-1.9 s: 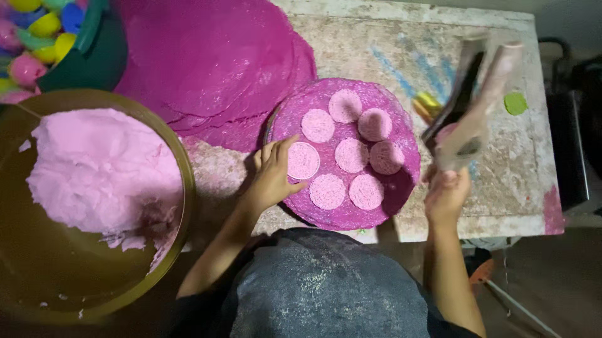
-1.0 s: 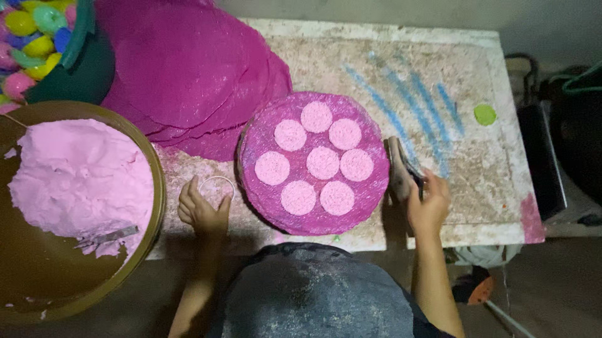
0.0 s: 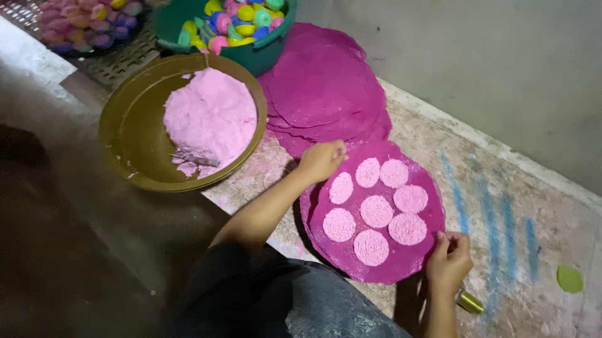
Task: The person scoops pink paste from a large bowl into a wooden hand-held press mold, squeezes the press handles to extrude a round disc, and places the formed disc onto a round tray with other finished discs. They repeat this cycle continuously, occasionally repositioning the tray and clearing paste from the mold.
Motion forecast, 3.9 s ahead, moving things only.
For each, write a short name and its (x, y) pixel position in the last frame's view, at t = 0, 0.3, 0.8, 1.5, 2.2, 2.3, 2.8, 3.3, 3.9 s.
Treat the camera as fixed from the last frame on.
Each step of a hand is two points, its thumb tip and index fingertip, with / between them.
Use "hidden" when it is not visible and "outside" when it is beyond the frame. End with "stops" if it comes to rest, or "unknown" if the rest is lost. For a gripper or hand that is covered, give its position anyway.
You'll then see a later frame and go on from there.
wooden hand press with brass nozzle: (456, 297) (456, 297) (456, 297) (468, 306) (447, 283) (445, 286) (467, 293) (366, 198) (330, 178)
thin white ring mold: hidden hidden hidden hidden (282, 187) (282, 187) (302, 183) (333, 198) (333, 198)
magenta round sheet with eight pink discs: (376, 212) (432, 231) (545, 252) (544, 241) stops
round tray lined with magenta mesh: (315, 223) (315, 223) (315, 223) (355, 218) (381, 209) (378, 203) stops
left hand: (350, 156)/(345, 155) (427, 159)/(423, 157) (589, 193)/(580, 187) (321, 198)/(295, 177) (318, 208)/(311, 192) (296, 209)/(295, 190) (291, 200)/(292, 196) (332, 154)/(348, 150) (310, 121)/(309, 137)
right hand: (443, 226)/(446, 231) (542, 256)/(543, 262) outside (495, 305)/(504, 296) (419, 306)/(471, 297) (412, 319)/(469, 311) (440, 320)/(463, 333) (385, 243)/(372, 248) (353, 197)/(358, 218)

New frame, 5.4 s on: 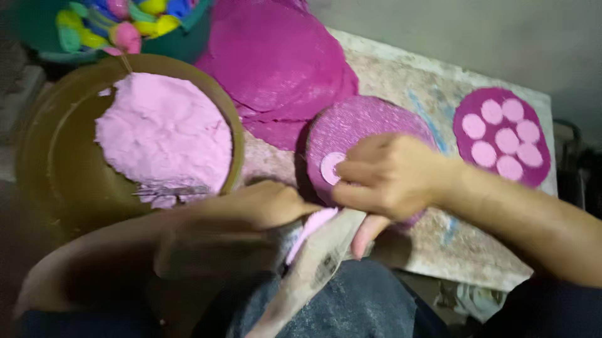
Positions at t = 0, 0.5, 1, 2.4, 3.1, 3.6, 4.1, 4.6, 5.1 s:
wooden hand press with brass nozzle: (320, 252) (192, 207) (72, 143) (37, 122) (93, 138) (74, 137) (128, 142) (113, 127) (133, 144)
flat narrow spatula: (174, 191) hidden hidden (182, 152) (196, 174) (171, 166) (152, 128) (99, 138) (124, 141)
left hand: (312, 224)/(338, 215) (144, 198)/(150, 194) (106, 168)/(110, 162) (63, 122)/(25, 102) (76, 140)/(49, 114) (75, 140)/(37, 120) (135, 150)/(124, 133) (132, 149)/(128, 136) (137, 146)/(137, 137)
right hand: (349, 252)/(354, 199) (268, 214)/(276, 189) (177, 153)/(165, 139) (203, 148)/(189, 144) (214, 173)/(212, 175) (213, 164)/(187, 159) (193, 123)/(173, 122) (154, 130)/(144, 116) (160, 136)/(143, 130)

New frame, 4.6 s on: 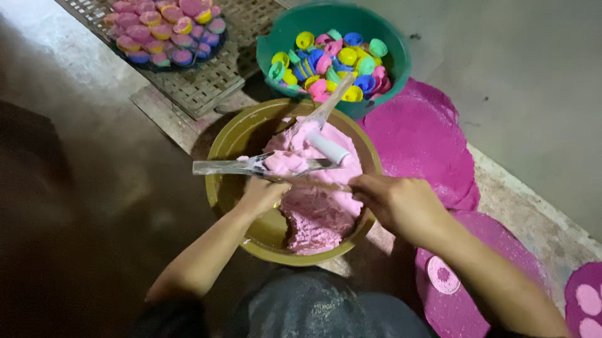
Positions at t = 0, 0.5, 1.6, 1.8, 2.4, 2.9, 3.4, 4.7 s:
wooden hand press with brass nozzle: (287, 160) (289, 177) (293, 178) (274, 169) (275, 156) (286, 145) (298, 142) (509, 331)
flat narrow spatula: (318, 184) (322, 190) (312, 188) (323, 183) (289, 151) (309, 174) (339, 174) (321, 254)
left hand: (290, 183)/(292, 171) (293, 181)/(294, 173) (299, 190)/(304, 166) (284, 183)/(290, 161) (284, 158)/(283, 149) (289, 157)/(283, 126) (270, 141)/(288, 116) outside/(478, 325)
right hand: (359, 197)/(353, 181) (349, 198)/(334, 185) (326, 200)/(323, 186) (375, 210)/(361, 190) (323, 188)/(316, 162) (325, 200)/(321, 178) (364, 185)/(339, 171) outside/(559, 311)

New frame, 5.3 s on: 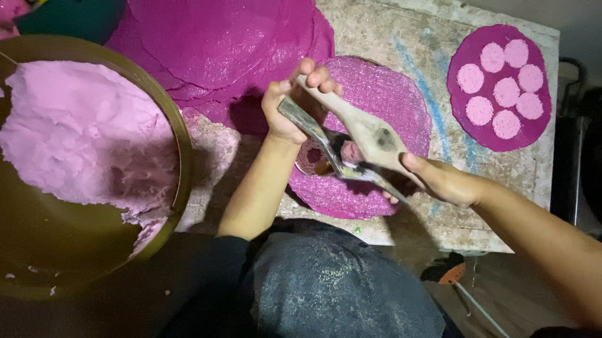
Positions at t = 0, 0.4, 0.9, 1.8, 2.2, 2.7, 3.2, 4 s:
wooden hand press with brass nozzle: (362, 146) (342, 142) (359, 133) (427, 162) (442, 166) (442, 175) (435, 165) (319, 120)
thin white ring mold: (313, 158) (313, 158) (313, 158) (312, 158) (315, 140) (312, 124) (311, 141) (312, 142)
left hand: (284, 86)/(304, 75) (270, 76)/(285, 77) (291, 79)/(314, 91) (310, 182)/(307, 125) (314, 165)/(303, 102) (293, 141)/(288, 111) (300, 165)/(306, 159) (229, 57)/(250, 65)
right hand: (407, 158)/(387, 183) (377, 158)/(368, 186) (396, 157)/(370, 168) (437, 204)/(400, 171) (451, 209)/(411, 176) (452, 220)/(412, 186) (443, 211)/(406, 178) (352, 136)/(361, 163)

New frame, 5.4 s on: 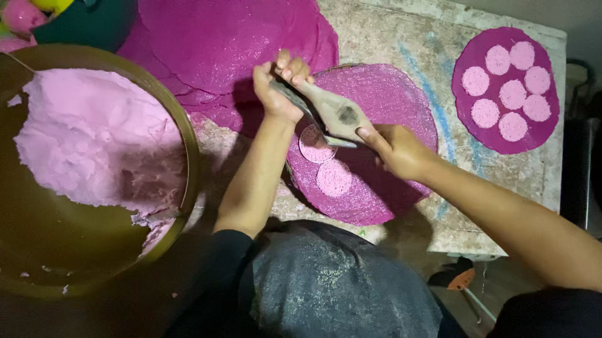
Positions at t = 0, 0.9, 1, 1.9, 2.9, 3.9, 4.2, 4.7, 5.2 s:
wooden hand press with brass nozzle: (336, 116) (470, 149) (480, 160) (445, 155) (332, 115) (372, 73) (268, 121) (108, 178) (120, 302)
thin white ring mold: (318, 144) (319, 141) (327, 128) (316, 128) (307, 114) stops
left hand: (264, 50)/(278, 59) (314, 165)/(328, 106) (320, 154)/(335, 92) (308, 147)/(310, 142) (269, 58)/(278, 77) (362, 126)/(364, 86) (298, 145)/(292, 105) (161, 208)/(166, 170) (115, 284)/(142, 248)
right hand: (360, 130)/(363, 144) (486, 194)/(441, 170) (495, 204)/(451, 178) (463, 192)/(422, 174) (355, 122)/(365, 136) (408, 122)/(420, 114) (335, 178)/(341, 145) (179, 205)/(180, 161) (117, 306)/(149, 258)

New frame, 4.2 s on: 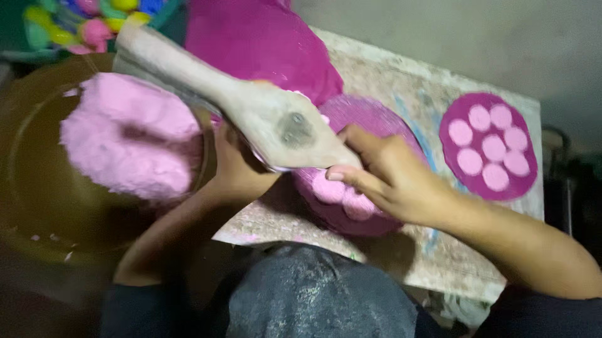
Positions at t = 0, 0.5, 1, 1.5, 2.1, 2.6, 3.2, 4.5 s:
wooden hand press with brass nozzle: (280, 130) (141, 160) (119, 273) (90, 182) (109, 173) (65, 191) (60, 195) (76, 168)
flat narrow spatula: (162, 208) (162, 208) (162, 208) hidden hidden (165, 185) (141, 138) (118, 133)
left hand: (301, 154)/(301, 122) (176, 195)/(187, 164) (116, 260)/(147, 233) (67, 224)/(112, 198) (114, 207)/(117, 194) (99, 199)/(90, 192) (93, 196)/(80, 188) (97, 161)/(65, 137)
right hand: (328, 176)/(336, 157) (197, 184)/(203, 154) (124, 262)/(158, 232) (183, 113)/(162, 109) (147, 152)/(101, 162) (184, 186)/(191, 183) (137, 149)/(134, 143) (147, 129)/(137, 119)

